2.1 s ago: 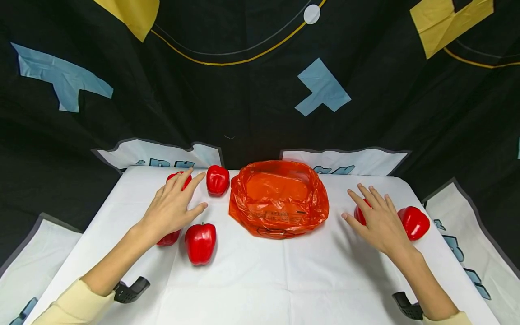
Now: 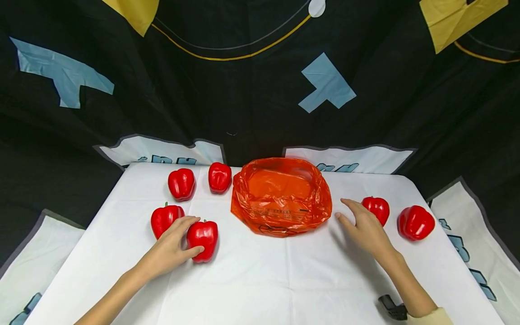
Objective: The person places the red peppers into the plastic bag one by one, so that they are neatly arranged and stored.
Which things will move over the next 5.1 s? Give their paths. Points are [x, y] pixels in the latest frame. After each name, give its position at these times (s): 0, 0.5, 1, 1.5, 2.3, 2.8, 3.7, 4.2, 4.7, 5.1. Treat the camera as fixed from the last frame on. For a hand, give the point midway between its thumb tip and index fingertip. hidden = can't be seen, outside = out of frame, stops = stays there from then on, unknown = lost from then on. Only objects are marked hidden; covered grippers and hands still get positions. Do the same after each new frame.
red bell pepper: [202, 241] [203, 241] [203, 240] [203, 240] [209, 232] [224, 212] [260, 186] [279, 179] [292, 179] [295, 176]
left hand: [196, 233] [197, 236] [197, 235] [197, 235] [203, 226] [217, 207] [253, 180] [272, 174] [286, 173] [288, 172]
right hand: [331, 207] [327, 207] [319, 206] stops

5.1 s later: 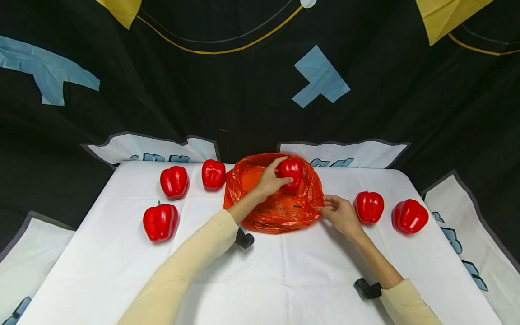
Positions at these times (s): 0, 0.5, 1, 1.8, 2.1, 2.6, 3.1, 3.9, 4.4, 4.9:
left hand: [283, 168] [285, 170] [285, 169] [278, 171] [267, 176] [237, 181] [191, 191] [148, 209] [149, 214] [151, 216]

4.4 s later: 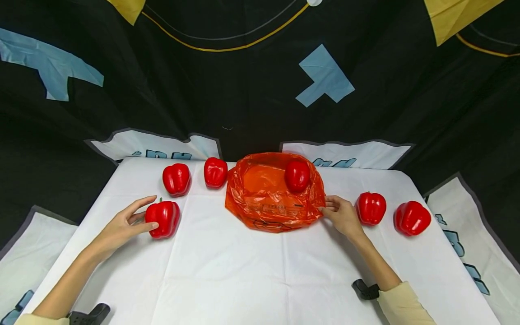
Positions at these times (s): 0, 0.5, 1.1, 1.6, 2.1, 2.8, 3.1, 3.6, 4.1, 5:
red bell pepper: [162, 219] [162, 219] [182, 209] [214, 193] [243, 182] [265, 175] [268, 175] [271, 175] stops
left hand: [151, 211] [153, 213] [173, 203] [205, 188] [236, 177] [260, 169] [263, 168] [267, 169] [268, 167] [263, 167]

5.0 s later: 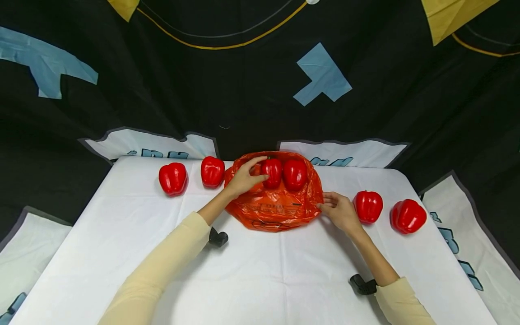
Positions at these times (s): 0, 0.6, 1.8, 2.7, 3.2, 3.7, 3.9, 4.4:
red bell pepper: [173, 178] [173, 178] [173, 178] [172, 179] [183, 169] [217, 163] [230, 163] [247, 169]
left hand: [261, 167] [231, 159] [167, 166] [165, 171] [174, 162] [208, 157] [221, 157] [239, 163]

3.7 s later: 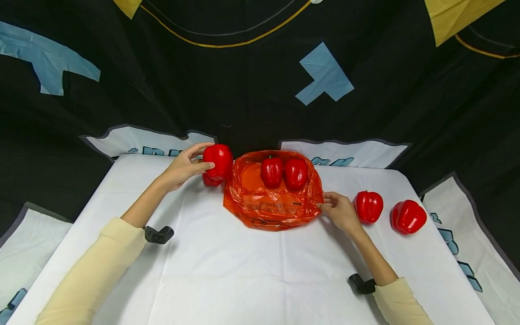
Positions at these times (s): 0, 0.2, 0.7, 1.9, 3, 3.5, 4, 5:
red bell pepper: [218, 162] [231, 162] [248, 167] stops
left hand: [209, 155] [222, 156] [240, 162] [244, 164] [237, 156] [214, 149] [207, 160] [205, 164]

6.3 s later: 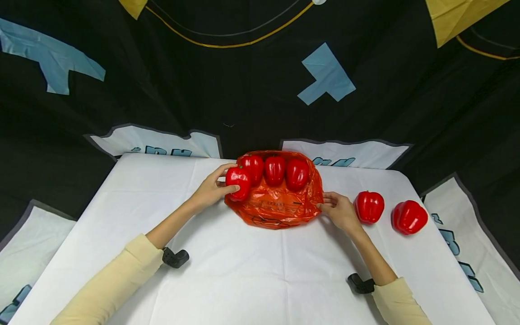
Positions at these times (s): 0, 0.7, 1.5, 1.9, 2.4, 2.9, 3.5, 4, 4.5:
red bell pepper: [238, 183] [254, 190] stops
left hand: [233, 176] [248, 184] [249, 185] [248, 184] [237, 181] [230, 180] [226, 182] stops
right hand: [312, 199] [312, 199] [313, 200] [312, 200] [312, 199] [312, 199] [312, 199] [313, 200] [326, 197]

